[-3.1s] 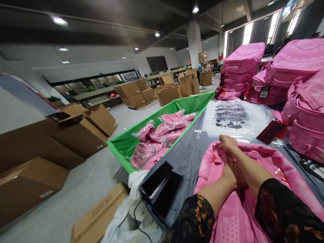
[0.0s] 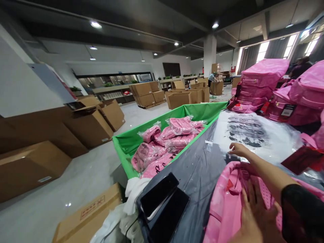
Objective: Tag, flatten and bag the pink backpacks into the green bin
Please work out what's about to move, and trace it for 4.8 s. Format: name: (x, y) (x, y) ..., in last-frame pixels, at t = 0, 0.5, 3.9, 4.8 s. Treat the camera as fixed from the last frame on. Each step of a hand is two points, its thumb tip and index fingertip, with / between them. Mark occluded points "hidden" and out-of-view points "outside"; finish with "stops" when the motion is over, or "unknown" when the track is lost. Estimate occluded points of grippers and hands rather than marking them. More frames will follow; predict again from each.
pink backpack: (258, 216) (262, 219) outside outside
clear plastic bag: (251, 134) (251, 134) hidden outside
right hand: (226, 150)/(230, 151) (253, 131)/(252, 135) unknown

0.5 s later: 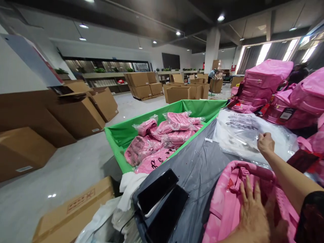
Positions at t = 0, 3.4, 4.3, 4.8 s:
pink backpack: (256, 216) outside outside hidden
clear plastic bag: (251, 135) hidden outside hidden

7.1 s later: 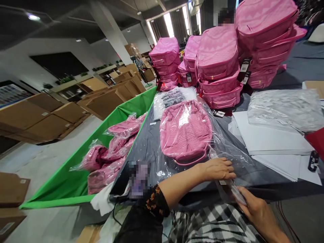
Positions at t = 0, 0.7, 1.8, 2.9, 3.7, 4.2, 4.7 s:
clear plastic bag: (192, 142) (193, 141) (191, 146) (196, 147) (196, 149) (192, 142) (191, 142)
black and red hang tag: (229, 188) (228, 135) (206, 148) (206, 148) (206, 148) hidden hidden
left hand: (229, 178)/(228, 180) (215, 146)/(218, 140) (151, 192)/(152, 186) (159, 190)/(164, 198) (157, 203)/(165, 196) (152, 175)/(160, 178) (192, 173)/(185, 169)
right hand: (237, 197)/(231, 190) (233, 127)/(229, 126) (249, 167)/(255, 164) unknown

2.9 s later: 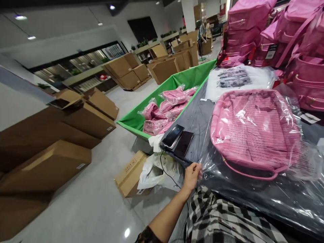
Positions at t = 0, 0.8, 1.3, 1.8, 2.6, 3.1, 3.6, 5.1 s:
pink backpack: (254, 131) (254, 131) (254, 131) (254, 131) (254, 131) (254, 131) (254, 131) (245, 130)
clear plastic bag: (256, 145) (252, 147) (254, 138) (254, 138) (256, 137) (250, 136) (250, 138) (246, 133)
left hand: (200, 163)/(200, 171) (195, 171)/(201, 170) (200, 148)/(202, 153) (243, 169)/(235, 160) (238, 156)/(229, 157) (240, 156)/(229, 158) (244, 158)/(227, 158) (237, 155)/(229, 158)

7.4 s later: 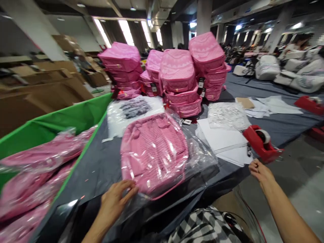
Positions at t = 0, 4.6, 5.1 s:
pink backpack: (177, 70) (154, 163) (150, 162)
right hand: (252, 151)/(259, 162) (215, 138)/(212, 138) unknown

